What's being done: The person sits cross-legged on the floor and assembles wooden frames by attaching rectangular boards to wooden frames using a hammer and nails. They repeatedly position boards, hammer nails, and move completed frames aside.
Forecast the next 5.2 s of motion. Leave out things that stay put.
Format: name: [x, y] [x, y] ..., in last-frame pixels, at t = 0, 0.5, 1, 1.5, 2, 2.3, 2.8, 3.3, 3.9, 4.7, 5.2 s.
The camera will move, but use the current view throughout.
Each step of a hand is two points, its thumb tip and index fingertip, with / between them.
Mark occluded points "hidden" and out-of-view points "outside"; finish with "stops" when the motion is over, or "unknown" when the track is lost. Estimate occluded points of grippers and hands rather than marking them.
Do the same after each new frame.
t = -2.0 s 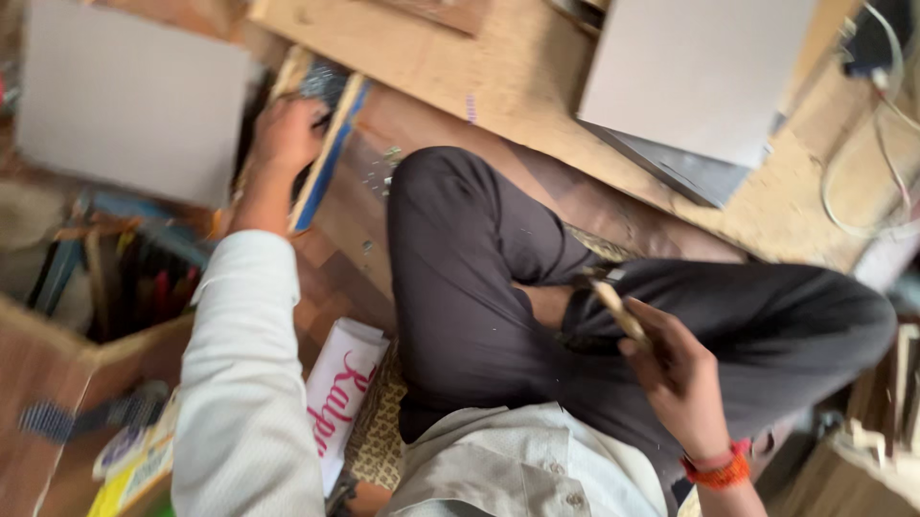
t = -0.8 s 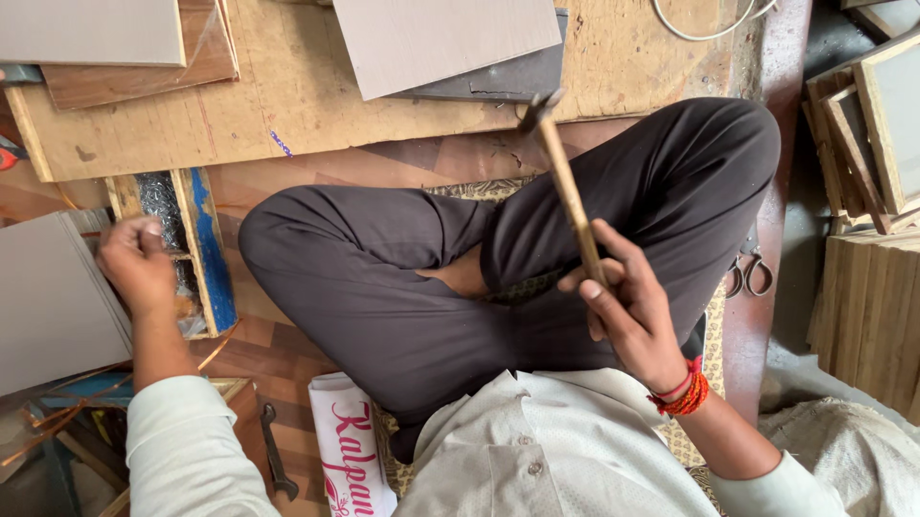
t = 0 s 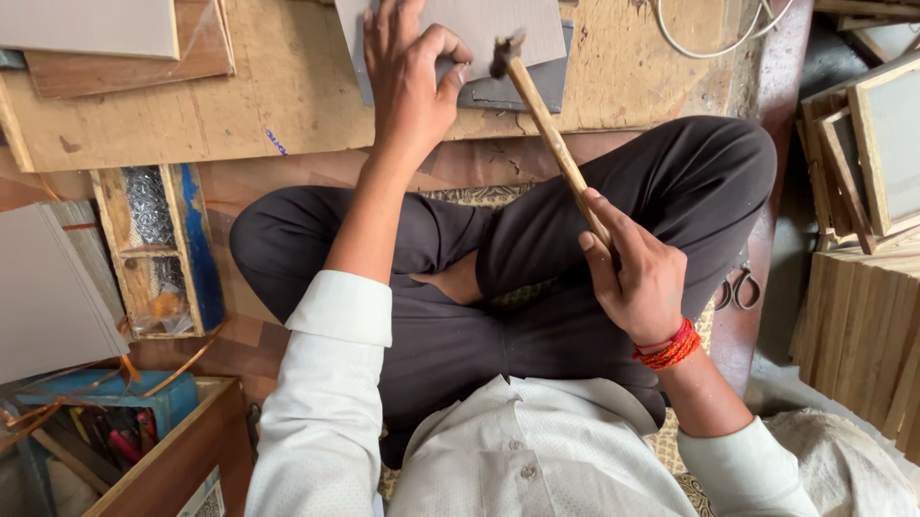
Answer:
wooden-handled hammer: [558, 151] [545, 126] [534, 138] [596, 169] [527, 146] [537, 269] [548, 317] stops
wooden frame with grey board attached: [448, 17] [448, 17] [448, 17] [448, 17] [448, 17] outside outside [526, 86] [402, 210] [400, 214] [436, 219]
left hand: [471, 68]/[456, 61] [471, 67]/[455, 65] [460, 84]/[451, 1] [461, 84]/outside [460, 83]/outside [460, 93]/[464, 77] [128, 80]/[129, 59] [178, 252]/[141, 228] [248, 288]/[231, 282] [219, 282]/[210, 270] [418, 223]/[387, 214]
right hand: [587, 234]/[591, 192] [579, 220]/[581, 181] [573, 231]/[572, 192] [590, 243]/[596, 221] [568, 250]/[558, 206] [571, 350]/[564, 296] [637, 286]/[685, 222] [665, 169]/[720, 112] [442, 204]/[410, 176] [430, 208]/[402, 177] [454, 231]/[452, 198]

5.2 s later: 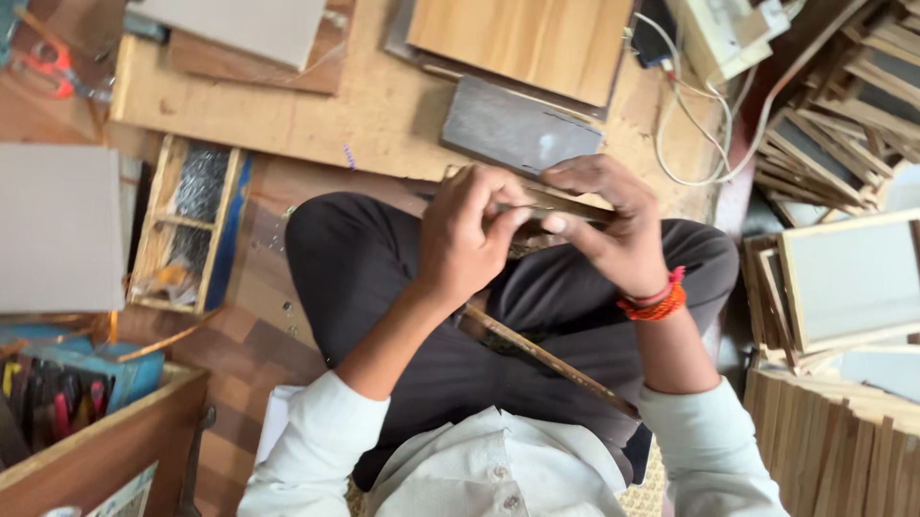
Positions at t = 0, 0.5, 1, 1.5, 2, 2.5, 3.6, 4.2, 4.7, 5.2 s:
wooden-handled hammer: [546, 359] [546, 359] [546, 359] [546, 359] [546, 359] [546, 359] [546, 359] [540, 355] [627, 237] [596, 207]
wooden frame with grey board attached: [529, 208] [557, 186] [534, 175] [529, 181] [530, 185] [600, 122] [547, 73] stops
left hand: [517, 207]/[503, 190] [541, 170]/[553, 163] [538, 164]/[541, 161] [534, 166]/[534, 165] [517, 156]/[526, 148] [203, 186]/[203, 179] [233, 180]/[231, 177] [246, 151]/[239, 140] [563, 125]/[556, 122] [557, 138]/[557, 130]
right hand: [548, 215]/[556, 188] [593, 164]/[599, 163] [574, 149]/[582, 128] [569, 155]/[586, 140] [573, 208]/[574, 141] [718, 130]/[716, 100] [585, 172]/[583, 147] [596, 377]/[583, 335] [642, 306]/[667, 265] [637, 263]/[649, 221]

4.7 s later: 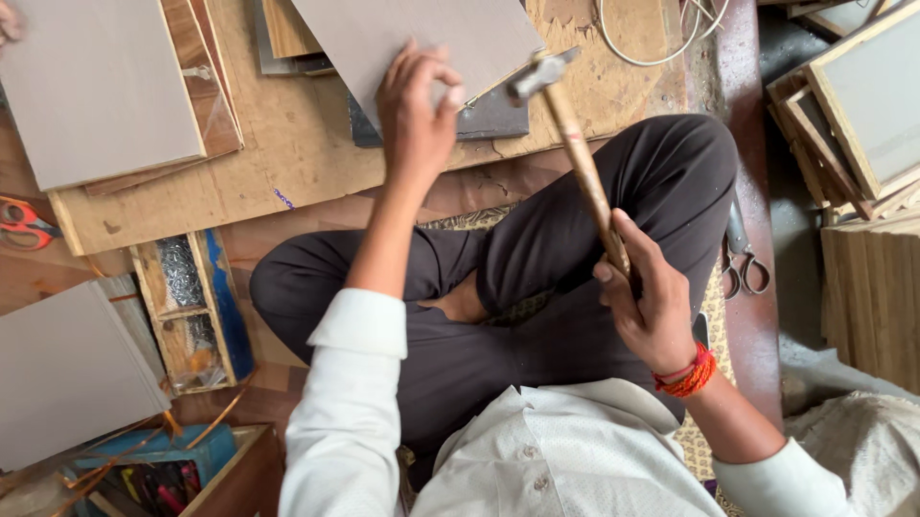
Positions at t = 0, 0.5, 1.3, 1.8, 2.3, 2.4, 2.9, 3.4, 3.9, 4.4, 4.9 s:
wooden-handled hammer: [586, 172] [540, 152] [568, 157] [537, 150] [545, 227] [537, 289] [544, 346] stops
wooden frame with grey board attached: [414, 32] [414, 32] [414, 32] [414, 32] [415, 38] [413, 33] [393, 4] outside [789, 3] outside outside
left hand: [456, 85]/[445, 87] [464, 96]/[457, 91] [456, 103]/[453, 59] [455, 110]/[424, 38] [444, 106]/[464, 95] [442, 108]/[466, 101] [397, 165]/[367, 136] [485, 159]/[474, 113] [408, 196]/[400, 189] [427, 197]/[421, 189] [418, 194]/[414, 192]
right hand: [605, 267]/[617, 212] [586, 218]/[577, 170] [577, 209]/[570, 175] [569, 224]/[559, 186] [569, 301]/[563, 251] [566, 346]/[553, 296] [541, 147]/[549, 80] [564, 132]/[575, 118] [797, 191]/[771, 170] [801, 126]/[805, 121] outside

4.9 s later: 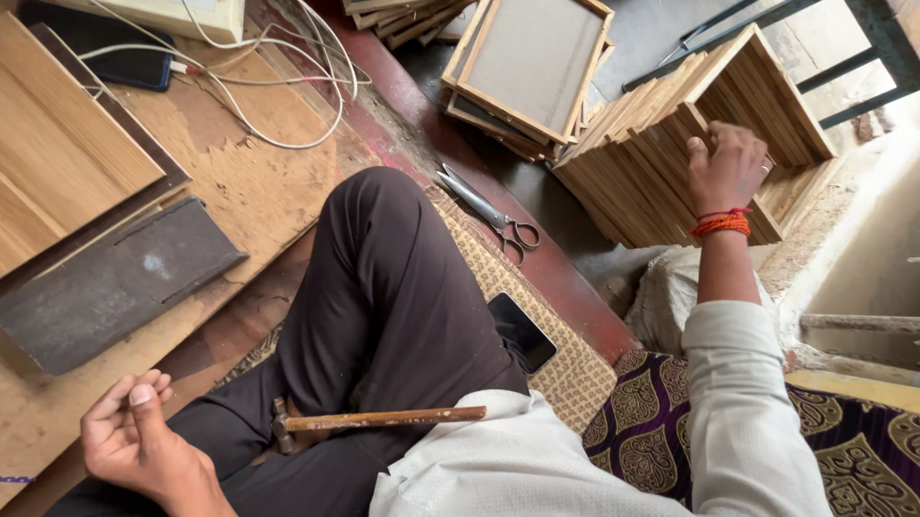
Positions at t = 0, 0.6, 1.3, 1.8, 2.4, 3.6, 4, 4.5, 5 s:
open rectangular wooden frame: [760, 132] [615, 123] [179, 391] [127, 407] outside outside stops
left hand: [143, 388]/[138, 388] [151, 378]/[143, 370] [24, 493]/[55, 443] outside outside outside outside outside outside
right hand: [697, 134]/[722, 112] [564, 177]/[560, 170] [296, 367]/[272, 364] [182, 206]/[179, 195] [192, 226]/[133, 202] [186, 227]/[181, 211] [181, 235]/[177, 220] [183, 236]/[178, 218] [181, 258]/[155, 244]

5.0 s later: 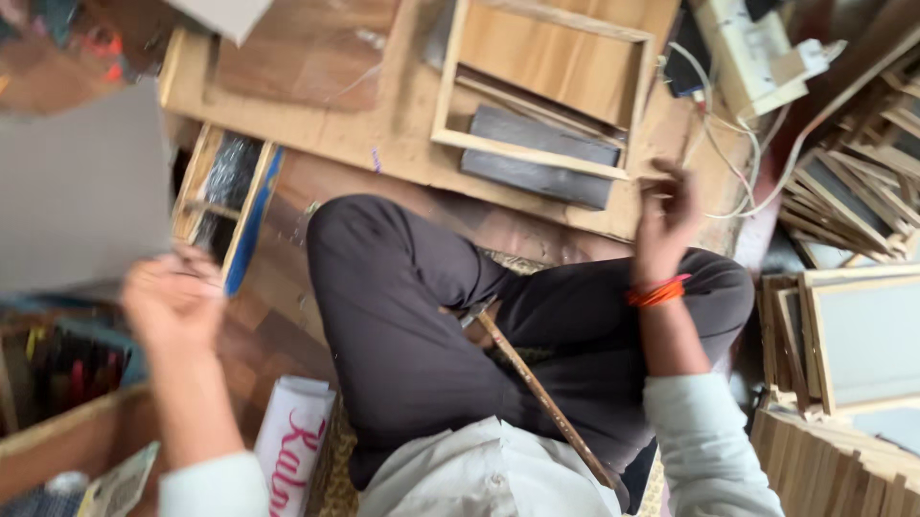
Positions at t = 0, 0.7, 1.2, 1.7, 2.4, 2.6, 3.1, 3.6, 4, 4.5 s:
loose grey rectangular board: [79, 194] [506, 92] [508, 84] [496, 76] [502, 78] [510, 77] [531, 80] [456, 87] [490, 100] [515, 78]
left hand: [164, 258]/[169, 265] [446, 130]/[421, 97] [460, 138]/[467, 108] [447, 126]/[453, 102] [450, 128]/[450, 105] [445, 129]/[443, 108] [430, 114]/[433, 102] outside outside [442, 133]/[438, 83]
right hand: [639, 188]/[647, 169] [651, 152]/[683, 113] [642, 178]/[642, 158] [627, 173]/[626, 159] [622, 175]/[621, 165] [617, 174]/[621, 164] [613, 173]/[618, 166] [700, 133]/[807, 61] [642, 163]/[643, 133] [627, 165]/[641, 139]

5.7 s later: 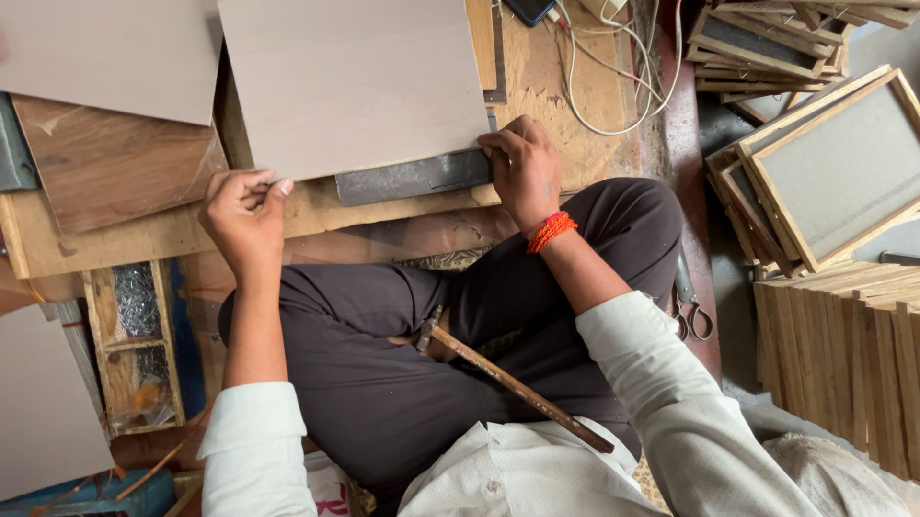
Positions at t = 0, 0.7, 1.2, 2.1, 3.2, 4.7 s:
wooden-handled hammer: [515, 386] [515, 386] [515, 386] [504, 360] [535, 196] [525, 213]
loose grey rectangular board: [355, 75] [346, 90] [345, 94] [363, 89] [360, 101] [358, 96]
left hand: [287, 182]/[271, 177] [133, 290]/[130, 285] [144, 304]/[140, 305] [464, 133]/[457, 129] [467, 144]/[456, 137] [323, 180]/[303, 155]
right hand: [491, 149]/[483, 140] [486, 154]/[470, 146] [489, 153]/[472, 147] [543, 393]/[523, 331] [546, 262]/[545, 227] [541, 280]/[535, 233]

